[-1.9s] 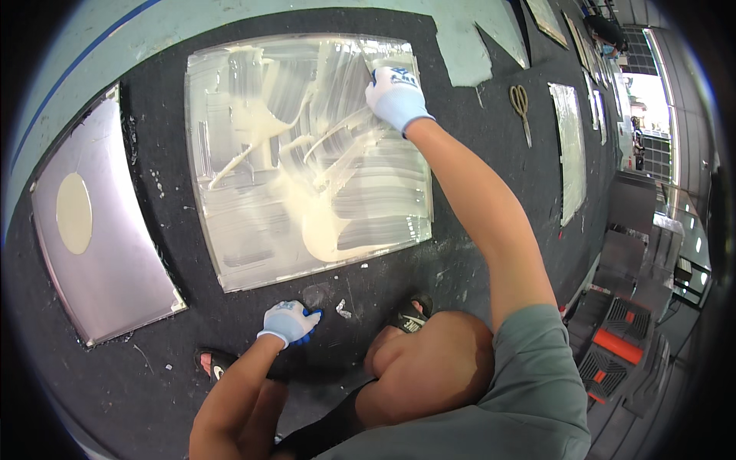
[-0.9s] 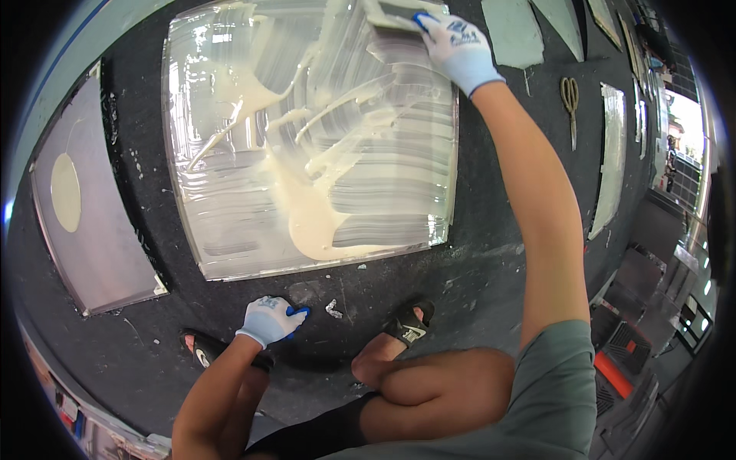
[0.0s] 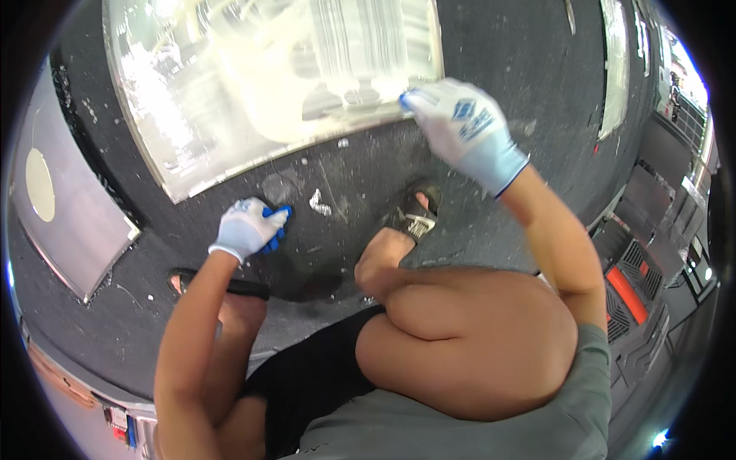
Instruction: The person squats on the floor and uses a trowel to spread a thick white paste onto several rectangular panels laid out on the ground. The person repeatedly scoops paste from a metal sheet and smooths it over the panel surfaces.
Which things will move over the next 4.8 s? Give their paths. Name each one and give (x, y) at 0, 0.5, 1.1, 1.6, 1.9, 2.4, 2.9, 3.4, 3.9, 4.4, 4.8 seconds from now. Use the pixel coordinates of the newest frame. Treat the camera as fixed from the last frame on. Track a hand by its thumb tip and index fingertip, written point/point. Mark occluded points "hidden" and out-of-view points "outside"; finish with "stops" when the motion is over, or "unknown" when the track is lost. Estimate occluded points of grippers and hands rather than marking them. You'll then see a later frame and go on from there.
flat metal scraper trowel: (366, 112) (336, 110) (298, 109) (235, 64) (241, 1) outside (294, 105) outside (315, 117) outside (162, 47)
left hand: (287, 211)/(271, 233) (283, 206)/(268, 232) (290, 209)/(273, 234) (295, 211)/(281, 236) (298, 209)/(283, 229) (298, 207)/(283, 233) (299, 210)/(284, 236) (298, 213)/(282, 227) (281, 238)/(271, 246) (187, 286)/(182, 275) (196, 268)/(193, 257)
right hand: (428, 111)/(414, 99) (455, 80)/(448, 67) (336, 63)/(323, 43) (268, 43)/(271, 30) outside outside (347, 101)/(341, 89) outside (365, 116)/(358, 106) outside (194, 48)/(187, 39)

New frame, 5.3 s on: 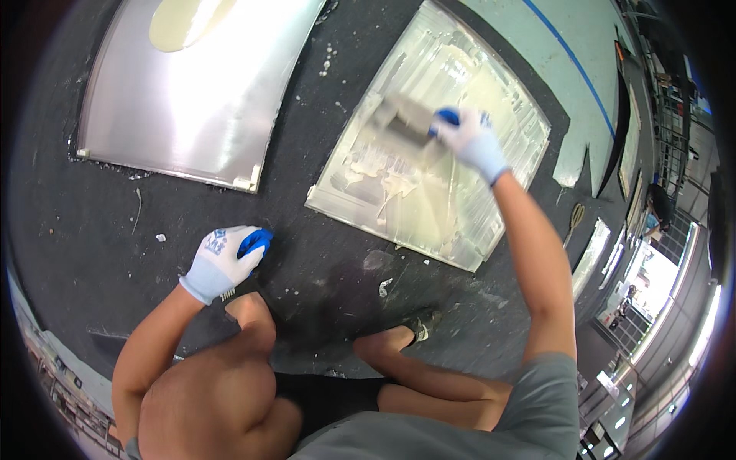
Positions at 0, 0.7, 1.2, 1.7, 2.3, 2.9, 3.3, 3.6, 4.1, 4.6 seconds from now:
flat metal scraper trowel: (405, 124) (416, 110) (423, 147) (479, 140) (423, 190) (517, 177) (438, 122) (503, 166) (474, 94) (506, 134)
left hand: (261, 249)/(262, 236) (251, 250)/(253, 240) (252, 246)/(254, 235) (258, 245)/(261, 235) (263, 231)/(270, 222) (259, 229)/(266, 223) (252, 232)/(261, 225) (249, 231)/(257, 222) (249, 230)/(259, 225) (237, 230)/(245, 225)
right hand: (437, 126)/(440, 119) (433, 143)/(430, 132) (449, 158)/(455, 154) (480, 164)/(485, 164) (417, 208)/(422, 211) (509, 190)/(511, 190) (438, 144)/(446, 144) (506, 178)/(509, 184) (470, 102)/(471, 99) (509, 142)/(513, 151)

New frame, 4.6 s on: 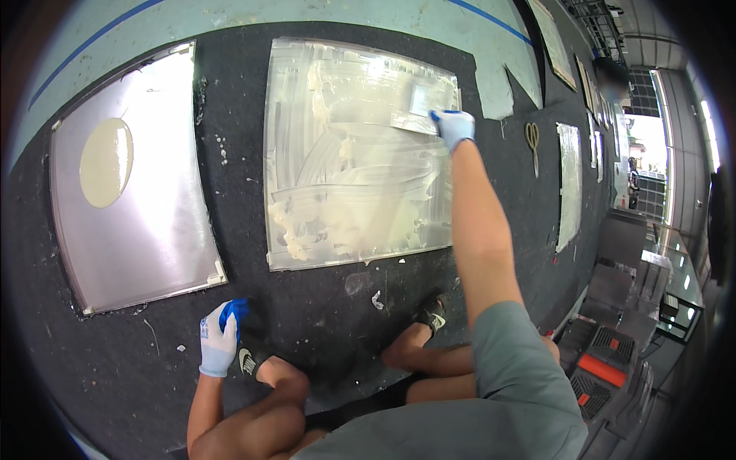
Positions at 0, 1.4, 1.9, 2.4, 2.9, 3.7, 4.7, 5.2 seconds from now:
flat metal scraper trowel: (419, 106) (427, 76) (312, 76) (340, 188) (327, 214) (435, 201) (249, 248) (187, 166)
left hand: (232, 315)/(237, 308) (240, 314)/(246, 306) (244, 313)/(249, 304) (246, 317)/(249, 309) (248, 318)/(252, 311) (213, 419)/(209, 416) unknown
right hand: (425, 111)/(434, 116) (425, 89)/(429, 88) (335, 98)/(336, 92) (377, 183)/(372, 178) (364, 228)/(353, 220) (442, 212)/(444, 212) (249, 262)/(259, 252) (182, 171)/(194, 178)

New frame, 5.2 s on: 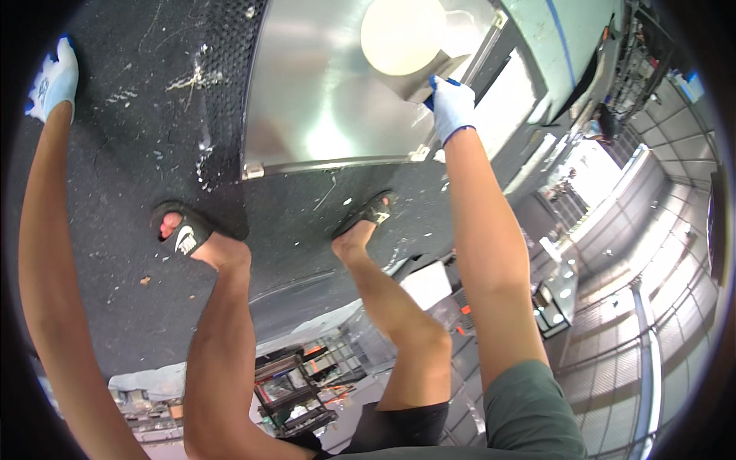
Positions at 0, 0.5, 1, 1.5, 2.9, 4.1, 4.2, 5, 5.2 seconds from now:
flat metal scraper trowel: (435, 76) outside (382, 89) (371, 92) outside (292, 114) (270, 112) (376, 114) (307, 142)
right hand: (432, 77)/(431, 85) (382, 19)/(394, 13) (395, 114)/(393, 95) (371, 120)/(369, 110) outside (298, 140)/(301, 123) (271, 142)/(273, 121) (388, 131)/(396, 120) (319, 156)/(309, 141)

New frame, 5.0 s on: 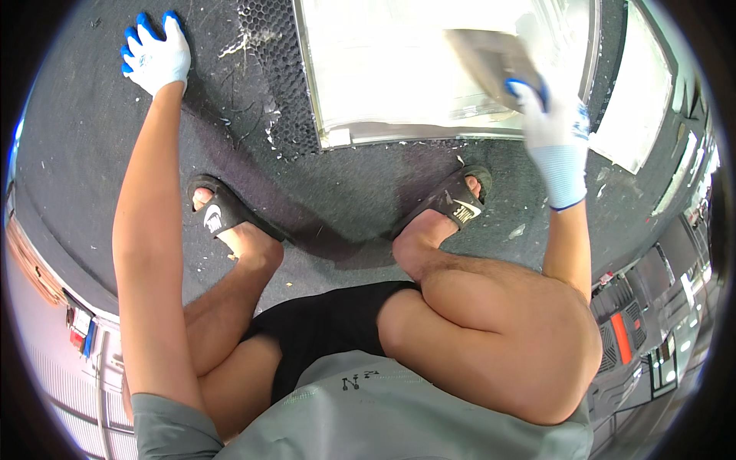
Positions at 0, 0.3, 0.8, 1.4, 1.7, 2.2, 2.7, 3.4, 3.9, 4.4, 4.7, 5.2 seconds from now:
flat metal scraper trowel: (492, 64) (403, 105) (397, 111) outside outside outside (542, 6) (555, 3) (494, 23) (497, 65) (588, 85) (547, 74)
left hand: (172, 15)/(139, 13) (171, 14)/(139, 13) (170, 16)/(138, 14) (165, 20)/(136, 18) (167, 25)/(139, 21) (166, 32)/(141, 26) (164, 35)/(140, 28) (166, 36)/(143, 27) (164, 37)/(142, 28) (161, 36)/(139, 26) (161, 36)/(139, 28) (170, 28)/(144, 22)
right hand: (514, 87)/(523, 74) (422, 123)/(407, 105) (436, 121)/(429, 105) (564, 3)/outside unknown

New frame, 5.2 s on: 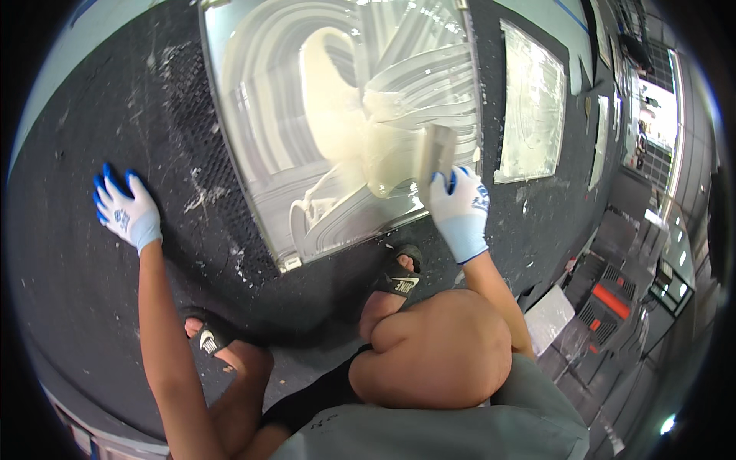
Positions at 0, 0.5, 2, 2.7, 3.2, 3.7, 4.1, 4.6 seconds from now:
flat metal scraper trowel: (438, 153) (327, 104) (258, 62) (259, 8) outside (309, 107) (251, 37) (246, 32)
right hand: (434, 177)/(438, 184) (338, 65)/(341, 72) (292, 61)/(269, 57) (296, 14)/(283, 7) outside (344, 109)/(342, 98) (267, 27)/(283, 30) (261, 26)/(273, 23)

